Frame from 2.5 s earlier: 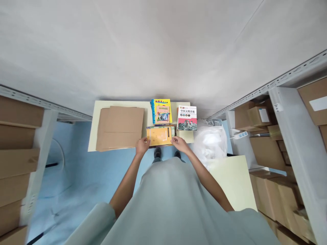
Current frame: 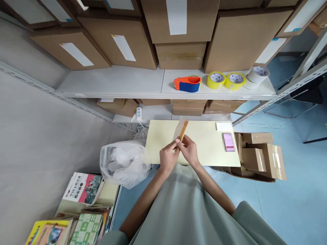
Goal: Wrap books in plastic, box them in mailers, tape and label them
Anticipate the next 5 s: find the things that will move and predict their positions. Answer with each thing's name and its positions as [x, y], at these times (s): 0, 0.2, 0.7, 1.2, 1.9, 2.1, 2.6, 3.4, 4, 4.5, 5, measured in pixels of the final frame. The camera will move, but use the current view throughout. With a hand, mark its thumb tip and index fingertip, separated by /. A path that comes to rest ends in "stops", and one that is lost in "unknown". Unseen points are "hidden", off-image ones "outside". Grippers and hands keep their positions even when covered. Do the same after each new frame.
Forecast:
small orange book: [181, 130] [179, 137] [179, 141] [176, 138] [178, 140] [179, 138] [177, 144] [176, 146] [175, 145] [176, 152] [162, 134]
left hand: [181, 144]/[181, 139] [175, 144]/[172, 137] [166, 147]/[166, 145] [178, 148]/[178, 147] [168, 145]/[166, 141] [165, 145]/[163, 143] [163, 148]/[157, 148] [163, 148]/[161, 152] [161, 150]/[163, 145] [167, 159]/[167, 153] [142, 151]/[141, 142]
right hand: [178, 139]/[178, 138] [184, 139]/[184, 144] [185, 142]/[182, 142] [176, 145]/[174, 144] [185, 143]/[185, 138] [186, 143]/[188, 140] [187, 142]/[185, 141] [183, 142]/[187, 148] [187, 144]/[183, 144] [181, 154]/[181, 149] [166, 142]/[172, 136]

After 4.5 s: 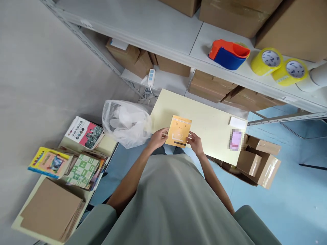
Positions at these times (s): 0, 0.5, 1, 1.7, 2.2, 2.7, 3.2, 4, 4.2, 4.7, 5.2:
small orange book: [178, 131] [170, 108] stops
translucent white plastic wrap sheet: hidden hidden hidden [110, 116] [83, 121] [106, 115] [169, 124] [264, 115] [235, 114] [202, 120] [193, 120]
left hand: [169, 136]/[171, 130] [147, 118]/[147, 109] [128, 120]/[126, 114] [107, 110]/[112, 107] [69, 103]/[77, 92] [92, 92]/[104, 84] [164, 100]/[166, 94] [244, 120]/[235, 120] [222, 114]/[214, 116] [184, 121]/[181, 123] [174, 117]/[173, 116]
right hand: [185, 136]/[186, 130] [174, 119]/[181, 114] [153, 128]/[160, 127] [129, 122]/[138, 121] [89, 108]/[94, 101] [123, 104]/[134, 107] [200, 111]/[203, 118] [256, 124]/[251, 126] [217, 124]/[216, 125] [184, 126]/[188, 118] [195, 128]/[199, 123]

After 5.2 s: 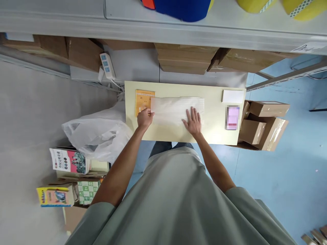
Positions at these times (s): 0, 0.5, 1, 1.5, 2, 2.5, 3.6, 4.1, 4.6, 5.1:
small orange book: [144, 103] [144, 103] [144, 103] [145, 104] [147, 104] [186, 109] [192, 114] stops
left hand: [154, 113]/[153, 112] [176, 112]/[175, 103] [177, 115]/[173, 104] [150, 108]/[136, 102] [143, 109]/[138, 111] [179, 113]/[174, 117] [184, 117]/[182, 118] [182, 117]/[181, 118] [193, 122]/[186, 115] [198, 124]/[193, 120]
right hand: [182, 120]/[186, 110] [181, 116]/[183, 106] [193, 117]/[199, 107] [188, 125]/[193, 113] [186, 125]/[191, 114] [192, 118]/[190, 116] [206, 118]/[207, 118] [200, 117]/[200, 116] [195, 115]/[193, 114] [199, 108]/[195, 107]

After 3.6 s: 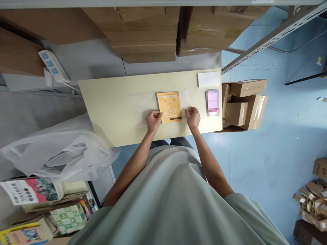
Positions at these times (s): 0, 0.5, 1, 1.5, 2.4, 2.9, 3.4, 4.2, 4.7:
small orange book: [170, 107] [168, 107] [167, 106] [167, 106] [164, 104] [149, 109] [147, 110] [145, 112] [144, 111]
translucent white plastic wrap sheet: [157, 108] [154, 107] [161, 107] [161, 106] [164, 105] [150, 107] [149, 109] [147, 111] [146, 111]
left hand: [162, 112]/[160, 113] [160, 113]/[159, 113] [173, 116]/[163, 109] [178, 116]/[173, 113] [165, 116]/[169, 117] [146, 122]/[151, 125] [147, 124]/[151, 129] [134, 119]/[136, 118] [128, 115]/[134, 113]
right hand: [186, 108]/[188, 109] [178, 108]/[179, 108] [174, 107]/[171, 107] [177, 99]/[172, 99] [172, 100]/[170, 97] [148, 101]/[152, 93] [140, 102]/[142, 94] [156, 116]/[158, 111] [156, 115]/[159, 111]

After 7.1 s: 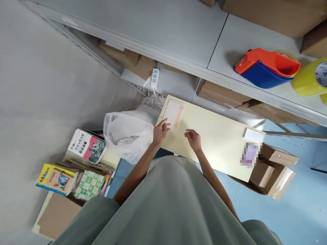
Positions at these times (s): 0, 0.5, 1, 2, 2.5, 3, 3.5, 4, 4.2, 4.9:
brown cardboard mailer box: [59, 215] [59, 215] [59, 215] [59, 215] [65, 228] outside [126, 206] [198, 174] [209, 169] [211, 144]
left hand: [167, 122]/[168, 119] [157, 164]/[157, 162] [116, 198]/[119, 182] [102, 214]/[89, 209] [77, 244]/[72, 231] outside outside/[70, 236] [179, 200]/[173, 168] [198, 185]/[189, 158] [199, 134]/[193, 123]
right hand: [186, 132]/[185, 131] [178, 162]/[177, 160] [155, 182]/[157, 178] outside/[90, 237] outside/[84, 244] outside/[73, 241] [138, 243]/[148, 211] [227, 202]/[233, 176] [238, 196]/[246, 174] [237, 163]/[241, 152]

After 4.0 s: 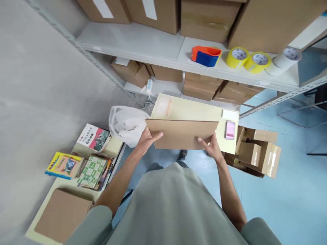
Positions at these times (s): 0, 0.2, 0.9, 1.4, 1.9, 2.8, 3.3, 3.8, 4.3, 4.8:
brown cardboard mailer box: [181, 134] [191, 130] [191, 114] [189, 110] [195, 112] [162, 128] [178, 116] [188, 113] [194, 115] [195, 115]
left hand: [162, 132]/[159, 122] [174, 122]/[170, 114] [176, 99]/[173, 98] [174, 99]/[173, 98] [179, 101]/[175, 99] [147, 124]/[145, 124] [161, 112]/[158, 108] [183, 102]/[182, 97] [183, 110]/[182, 106] [182, 112]/[179, 113]
right hand: [199, 138]/[205, 126] [208, 135]/[215, 125] [207, 117]/[214, 116] [210, 110]/[215, 112] [215, 108]/[220, 107] [172, 116]/[169, 108] [193, 106]/[192, 102] [199, 112]/[199, 109] [211, 106]/[212, 105] [207, 111]/[213, 105]

